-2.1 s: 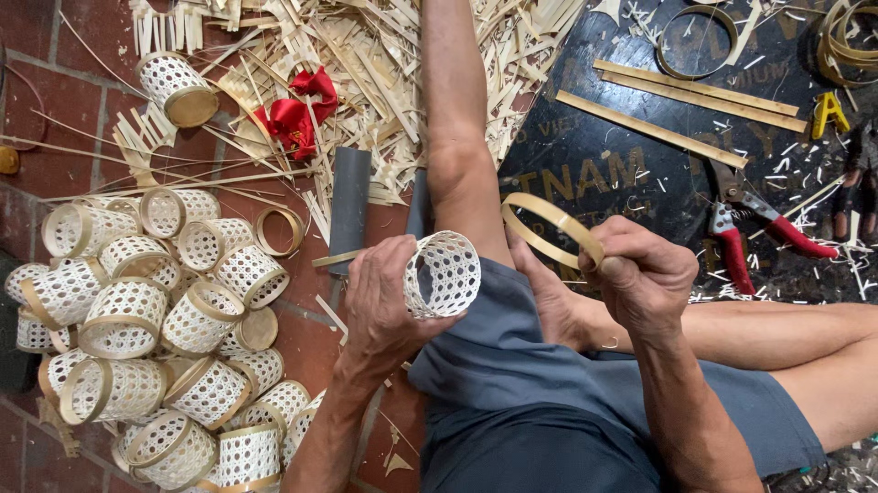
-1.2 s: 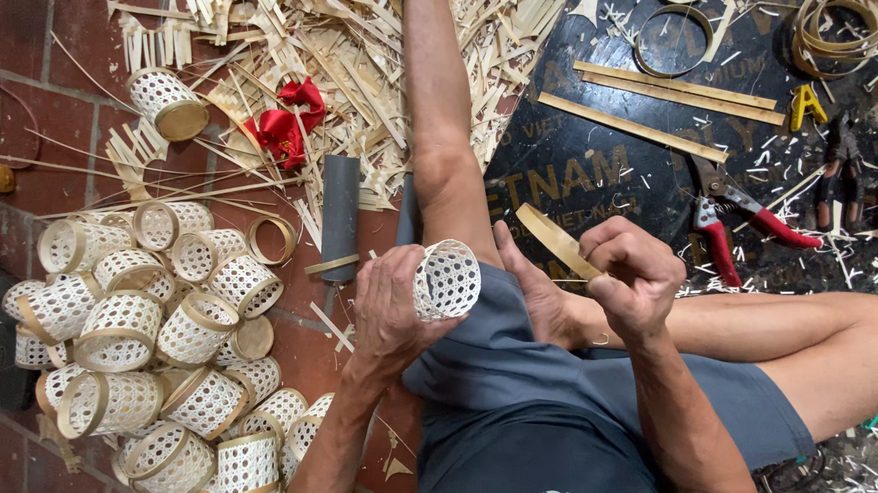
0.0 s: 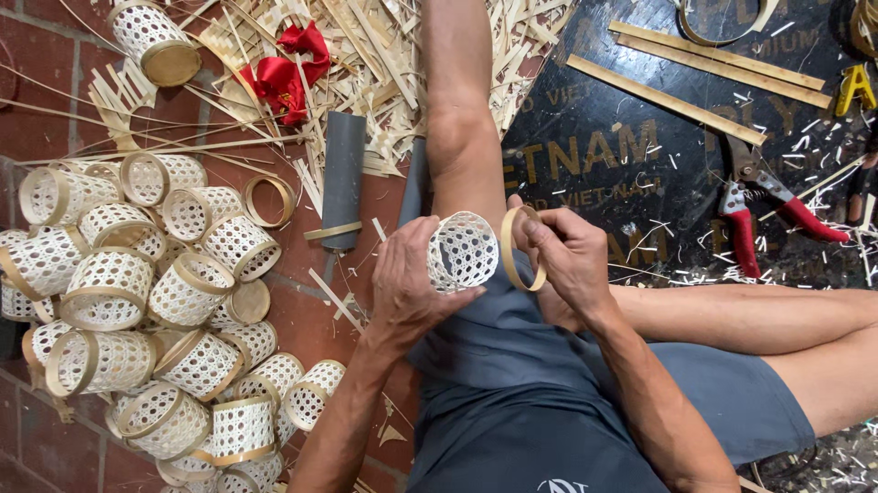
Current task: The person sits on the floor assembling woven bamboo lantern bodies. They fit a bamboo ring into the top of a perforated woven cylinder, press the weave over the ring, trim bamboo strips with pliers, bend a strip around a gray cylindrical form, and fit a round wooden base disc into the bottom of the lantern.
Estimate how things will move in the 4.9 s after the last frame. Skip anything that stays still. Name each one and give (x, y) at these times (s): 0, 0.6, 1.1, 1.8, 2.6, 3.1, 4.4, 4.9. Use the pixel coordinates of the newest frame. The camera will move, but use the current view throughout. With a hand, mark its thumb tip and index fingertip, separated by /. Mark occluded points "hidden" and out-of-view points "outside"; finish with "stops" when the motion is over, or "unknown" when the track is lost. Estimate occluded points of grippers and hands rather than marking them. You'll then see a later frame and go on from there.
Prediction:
white woven bamboo cylinder: (461, 252) (464, 248) (469, 246) (478, 237) (468, 235) (456, 251) (570, 213) (574, 224)
tan bamboo ring: (523, 248) (541, 233) (486, 241) (485, 235) (472, 232) (481, 232) hidden hidden
left hand: (484, 287)/(433, 217) (485, 285)/(438, 213) (486, 284)/(443, 209) (495, 281)/(447, 198) (489, 273)/(448, 198) (471, 297)/(438, 194) (550, 201)/(546, 166) (580, 171)/(563, 212)
right hand: (532, 223)/(524, 219) (533, 224)/(526, 213) (510, 229)/(495, 209) (496, 277)/(501, 207) (480, 262)/(477, 232) (493, 258)/(488, 239) (597, 209)/(607, 186) (603, 205)/(599, 193)

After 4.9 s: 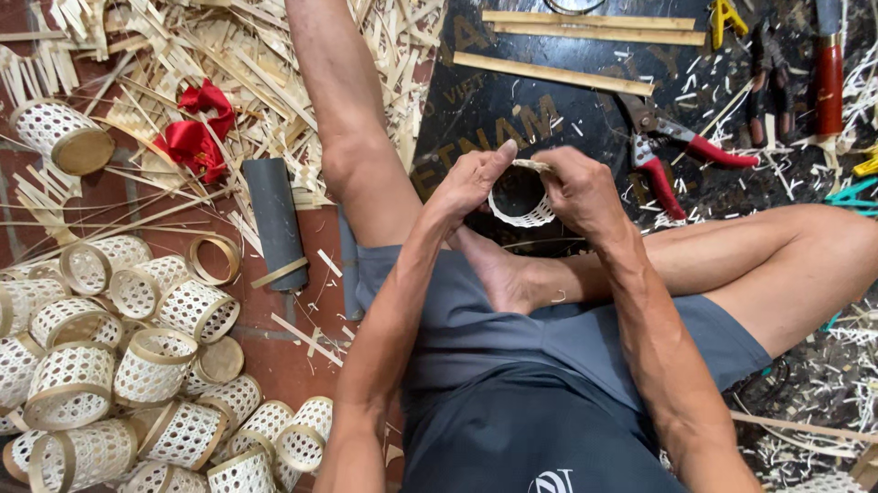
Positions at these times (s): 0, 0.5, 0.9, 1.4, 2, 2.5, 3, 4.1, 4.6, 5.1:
white woven bamboo cylinder: (521, 194) (518, 250) (515, 259) (519, 247) (518, 239) (523, 225) (524, 212) (529, 219) stops
pale bamboo ring: (573, 4) hidden hidden hidden hidden hidden hidden (621, 1) (588, 197) (552, 237)
left hand: (511, 142)/(510, 185) (513, 225)/(508, 203) (509, 231)/(513, 216) (512, 239)/(501, 210) (497, 215)/(516, 190) (502, 202)/(510, 186) (497, 198)/(511, 168) (483, 178)/(491, 160) (518, 221)/(522, 194) (505, 241)/(501, 227)
right hand: (542, 170)/(535, 159) (544, 243)/(535, 229) (533, 267)/(536, 247) (531, 233)/(542, 197) (533, 210)/(531, 197) (545, 201)/(548, 195) (546, 186)/(544, 178) (659, 15)/(653, 25) (627, 221)/(602, 199) (618, 211)/(570, 204)

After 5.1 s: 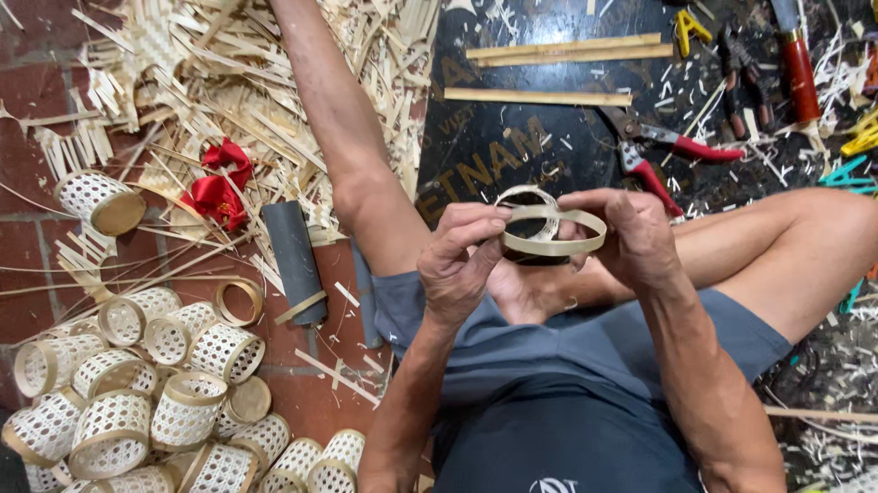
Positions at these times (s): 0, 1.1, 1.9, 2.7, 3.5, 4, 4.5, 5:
white woven bamboo cylinder: (527, 215) (527, 215) (524, 219) (522, 221) (515, 237) (529, 235) (529, 228) (530, 224)
pale bamboo ring: (551, 231) (526, 233) (524, 220) (522, 222) (515, 233) (526, 230) stops
left hand: (507, 241)/(501, 227) (494, 232)/(492, 210) (507, 196)/(507, 184) (501, 177)/(533, 180) (486, 231)/(484, 219) (497, 237)/(495, 229) (504, 241)/(498, 223) (511, 224)/(494, 186)
right hand: (611, 201)/(566, 201) (555, 219)/(556, 199) (545, 193)/(550, 187) (545, 190)/(543, 188) (544, 209)/(538, 205) (556, 217)/(553, 214) (555, 225)/(553, 211) (541, 220)/(552, 179)

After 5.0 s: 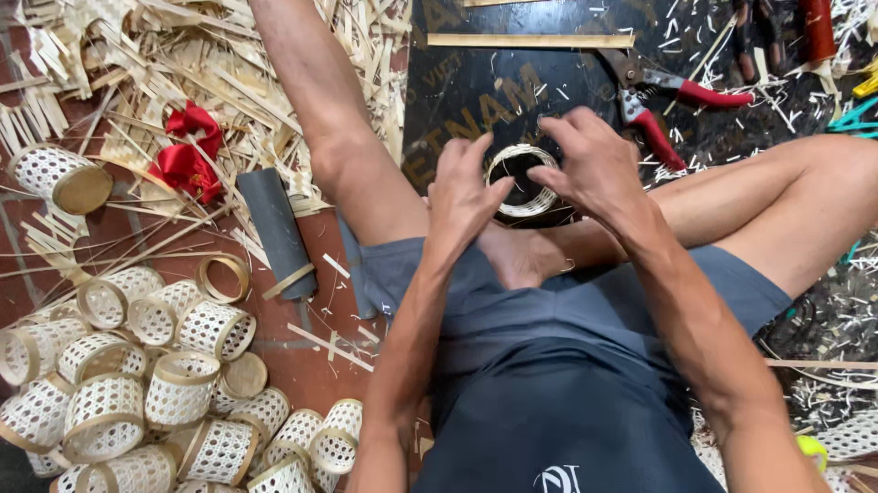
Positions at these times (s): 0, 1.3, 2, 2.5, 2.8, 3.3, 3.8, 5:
white woven bamboo cylinder: (523, 181) (509, 190) (504, 179) (508, 176) (505, 184) (502, 193) (506, 192) (529, 202)
pale bamboo ring: (523, 185) hidden hidden hidden hidden hidden hidden (524, 206)
left hand: (503, 182)/(484, 141) (485, 162)/(483, 160) (479, 150)/(494, 119) (495, 135)/(489, 145) (497, 129)/(491, 146) (488, 146)/(486, 149) (489, 143)/(488, 150) (498, 161)/(540, 152)
right hand: (534, 176)/(546, 130) (520, 152)/(521, 147) (517, 142)/(520, 140) (508, 141)/(516, 139) (503, 142)/(507, 140) (498, 144)/(506, 142) (498, 152)/(509, 149) (574, 177)/(564, 138)

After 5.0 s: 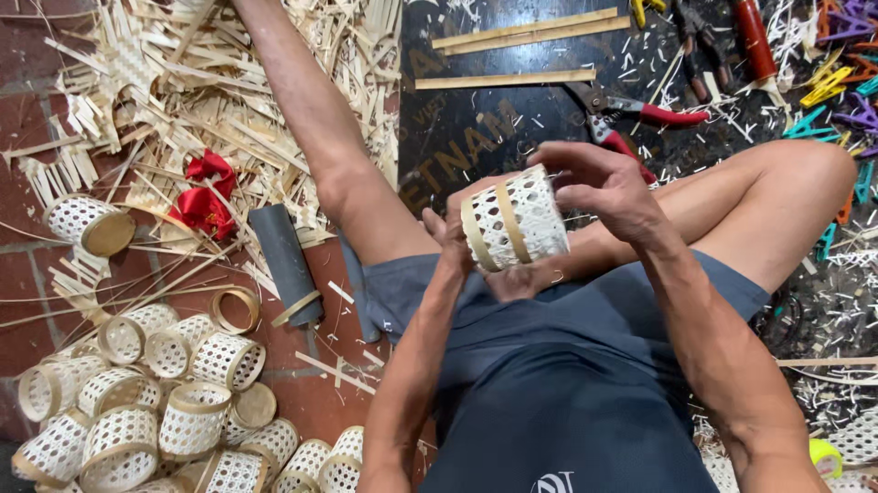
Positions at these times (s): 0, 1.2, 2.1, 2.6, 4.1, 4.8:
white woven bamboo cylinder: (516, 219) (521, 202) (542, 251) (540, 257) (532, 227) (544, 225)
tan bamboo ring: (476, 236) hidden (555, 291) (533, 221) hidden hidden
pale bamboo ring: (512, 223) hidden (539, 235) (535, 249) hidden hidden
left hand: (485, 183)/(523, 173) (508, 191)/(496, 169) (533, 282)/(525, 237) (536, 288)/(531, 250) (501, 226)/(503, 216) (516, 216)/(517, 205)
right hand: (555, 193)/(543, 159) (533, 180)/(534, 165) (561, 253)/(553, 230) (560, 255)/(552, 235) (562, 230)/(556, 210) (557, 189)/(553, 189)

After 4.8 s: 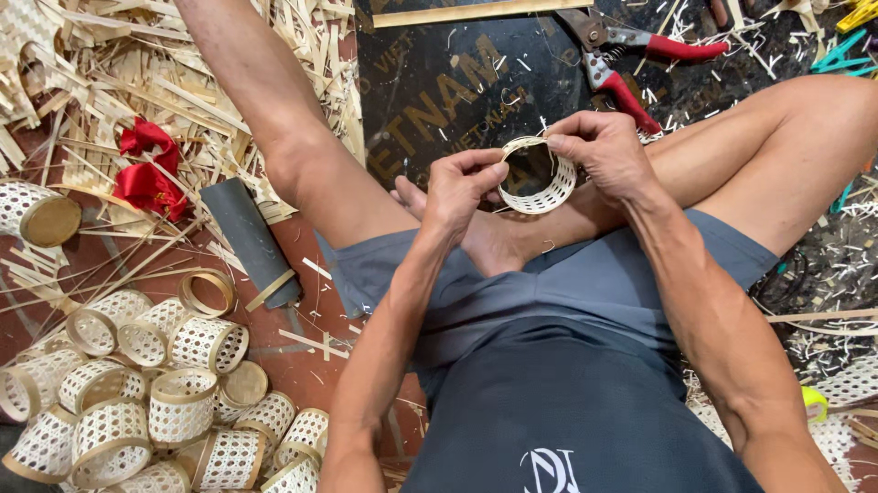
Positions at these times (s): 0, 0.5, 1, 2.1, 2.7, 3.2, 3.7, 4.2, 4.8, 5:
white woven bamboo cylinder: (535, 175) (536, 178) (535, 180) (530, 166) (527, 177) (524, 173) (534, 185) (520, 172) (529, 158) (538, 177)
tan bamboo ring: hidden hidden hidden hidden hidden hidden hidden hidden (535, 203) (536, 233)
pale bamboo ring: hidden hidden hidden hidden hidden hidden hidden hidden (526, 119) (540, 158)
left hand: (503, 166)/(504, 153) (515, 179)/(511, 154) (517, 166)/(509, 143) (515, 124)/(513, 127) (516, 119)/(514, 128) (512, 118)/(510, 126) (521, 140)/(518, 143) (487, 189)/(459, 161) (496, 209)/(485, 197) (488, 214)/(480, 206)
right hand: (549, 133)/(544, 133) (561, 152)/(556, 144) (547, 153)/(548, 136) (538, 121)/(547, 127) (525, 132)/(536, 130) (523, 130)/(533, 126) (525, 152)/(531, 144) (576, 155)/(580, 154) (562, 198)/(579, 186) (573, 196)/(586, 189)

